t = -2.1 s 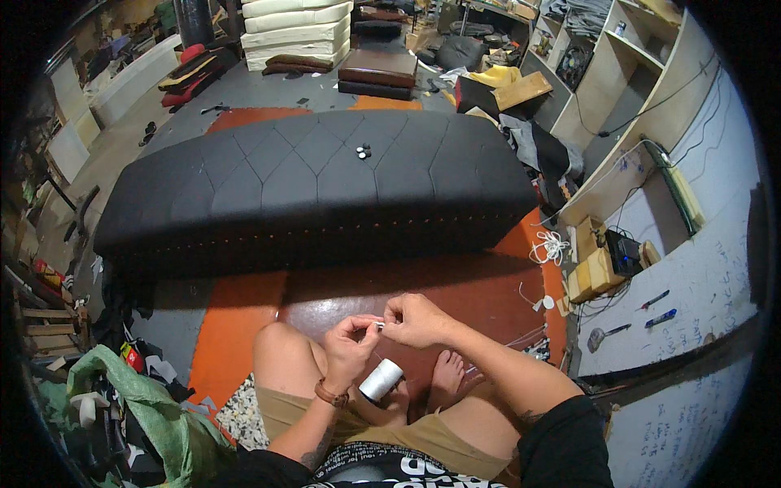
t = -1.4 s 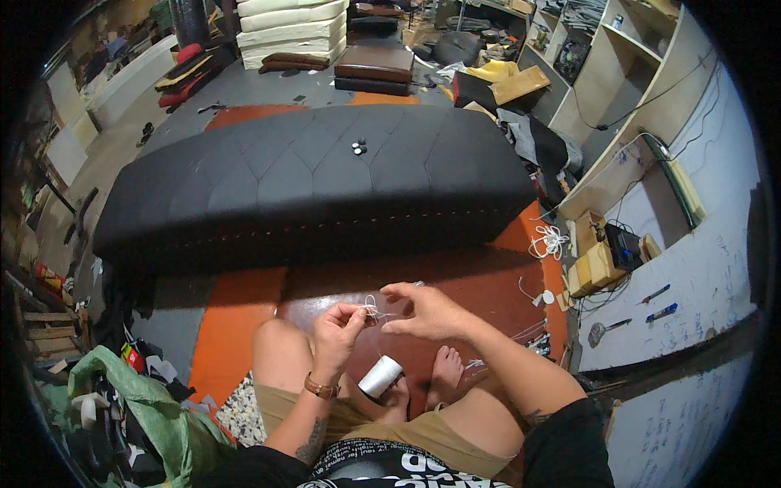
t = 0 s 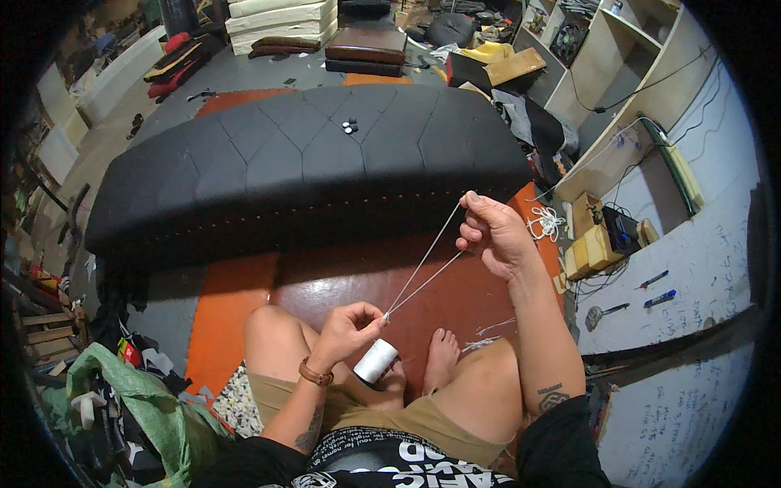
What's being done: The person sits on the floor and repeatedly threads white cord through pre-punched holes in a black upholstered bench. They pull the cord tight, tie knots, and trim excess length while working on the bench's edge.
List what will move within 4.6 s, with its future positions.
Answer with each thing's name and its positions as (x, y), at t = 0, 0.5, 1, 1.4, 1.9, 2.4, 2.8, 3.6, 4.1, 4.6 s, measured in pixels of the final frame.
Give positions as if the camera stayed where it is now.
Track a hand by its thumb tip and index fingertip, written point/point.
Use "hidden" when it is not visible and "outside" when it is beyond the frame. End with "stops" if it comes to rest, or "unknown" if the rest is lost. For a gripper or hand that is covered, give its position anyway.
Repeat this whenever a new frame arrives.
button with knotted white cord loop: (423, 271) (435, 265) (449, 261) (440, 303) hidden hidden hidden hidden hidden hidden
black upholstery button: hidden hidden hidden hidden (341, 134) hidden hidden hidden (357, 316) (363, 336)
length of white cord: hidden hidden hidden (372, 329) (411, 322) (400, 292) hidden hidden (365, 296) (367, 312)
left hand: (382, 321)/(382, 320) (385, 321)/(385, 319) (381, 332)/(394, 321) (403, 306)/(408, 298) (354, 137)/(340, 135) (355, 224)/(363, 237) (371, 312)/(376, 321) (361, 322)/(356, 330) (342, 326)/(354, 311) (355, 336)/(366, 320)
right hand: (472, 189)/(468, 206) (493, 178)/(490, 202) (516, 184)/(505, 187) (474, 246)/(467, 244) (432, 303)/(429, 297) (417, 291)/(417, 236) (389, 327)/(363, 281) (360, 339)/(360, 321) (367, 337)/(369, 326) (377, 346)/(378, 339)

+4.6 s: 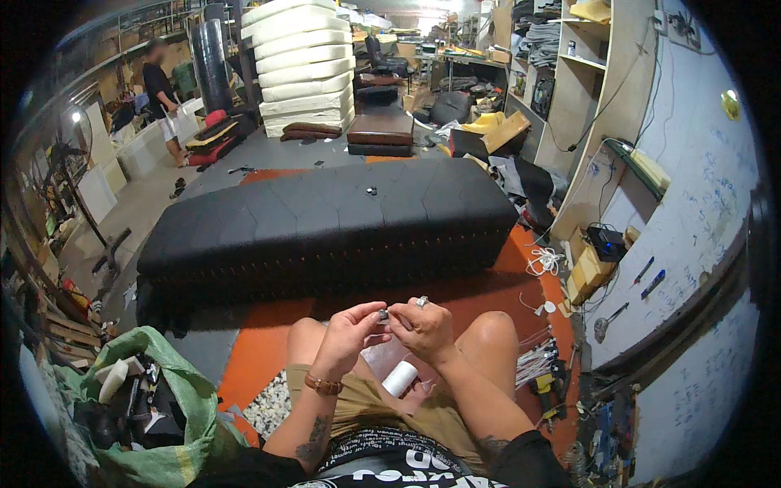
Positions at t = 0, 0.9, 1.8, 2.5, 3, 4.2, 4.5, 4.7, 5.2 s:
black upholstery button: (383, 316) (385, 311) (385, 317) (388, 313) (388, 312) (390, 320) (389, 325) (393, 332) (388, 332)
length of white cord: (388, 320) (392, 316) (392, 322) (383, 314) (387, 315) (397, 316) (384, 320) (360, 316) (343, 320)
left hand: (377, 313)/(386, 305) (380, 311)/(388, 302) (381, 314)/(382, 306) (370, 308)/(370, 305) (373, 318)/(378, 312) (389, 329)/(392, 311) (371, 318)/(370, 309) (322, 300)/(321, 297) (290, 301)/(292, 299)
right hand: (393, 317)/(394, 311) (394, 319)/(394, 311) (387, 322)/(384, 307) (390, 321)/(387, 303) (392, 317)/(390, 307) (395, 318)/(393, 318) (392, 328)/(386, 327) (392, 334)/(387, 332) (389, 336)/(388, 335)

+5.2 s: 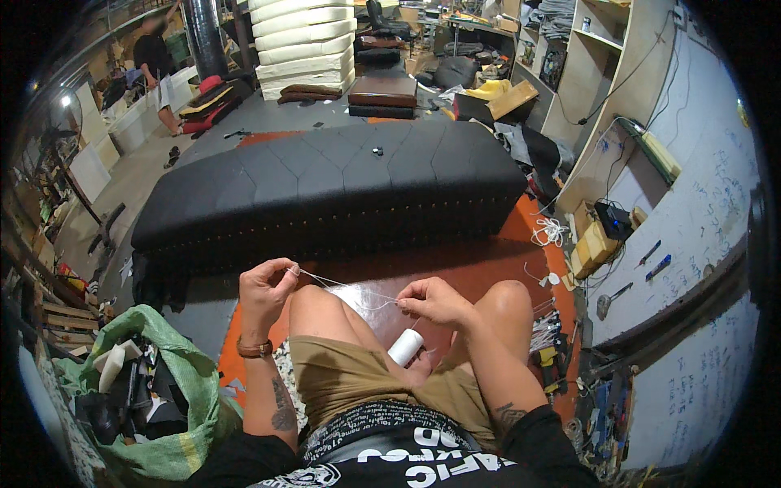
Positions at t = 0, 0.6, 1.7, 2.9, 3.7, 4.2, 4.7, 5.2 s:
black upholstery button: (398, 301) (436, 257) hidden hidden hidden hidden hidden hidden
length of white cord: (348, 287) (364, 266) (454, 312) (476, 362) (476, 365) (478, 368) (478, 368) hidden
metal scissors: hidden hidden hidden (474, 419) (471, 428) (477, 408) (487, 388) hidden
left hand: (294, 269)/(295, 267) (294, 278)/(294, 274) (439, 315)/(448, 302) (476, 364)/(472, 360) (471, 366)/(470, 367) (472, 368)/(470, 368) (472, 369)/(471, 370) (443, 345)/(439, 350)
right hand: (399, 305)/(397, 305) (436, 257)/(436, 260) (448, 327)/(449, 321) (474, 436)/(482, 422) (460, 452)/(480, 434) (469, 417)/(468, 416) (481, 396)/(482, 400) (441, 348)/(448, 349)

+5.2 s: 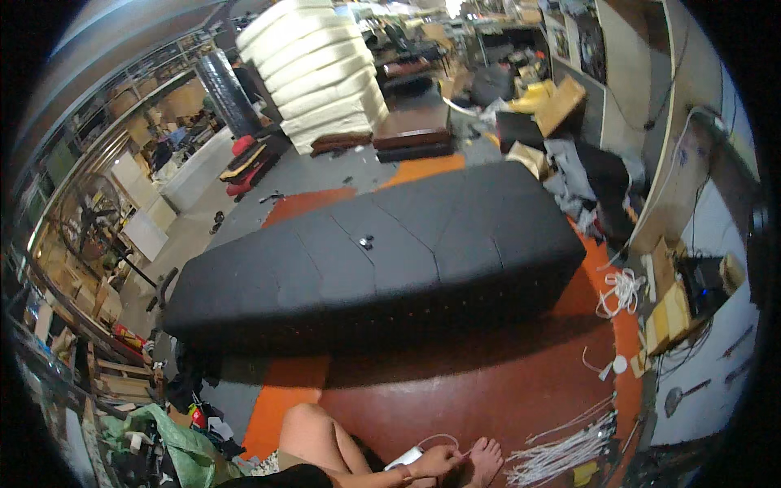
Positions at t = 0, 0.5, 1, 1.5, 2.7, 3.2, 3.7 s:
left hand: (463, 457)/(460, 458) (417, 383)/(420, 384) (448, 361)/(442, 352) (464, 400)/(458, 382) (454, 410)/(445, 393) (466, 416)/(451, 387) (472, 408)/(459, 383)
right hand: (477, 441)/(487, 441) (568, 446)/(573, 442) (669, 360)/(670, 362) (737, 263)/(744, 262) (739, 260)/(741, 263) (741, 254)/(745, 255) (575, 397)/(573, 406)

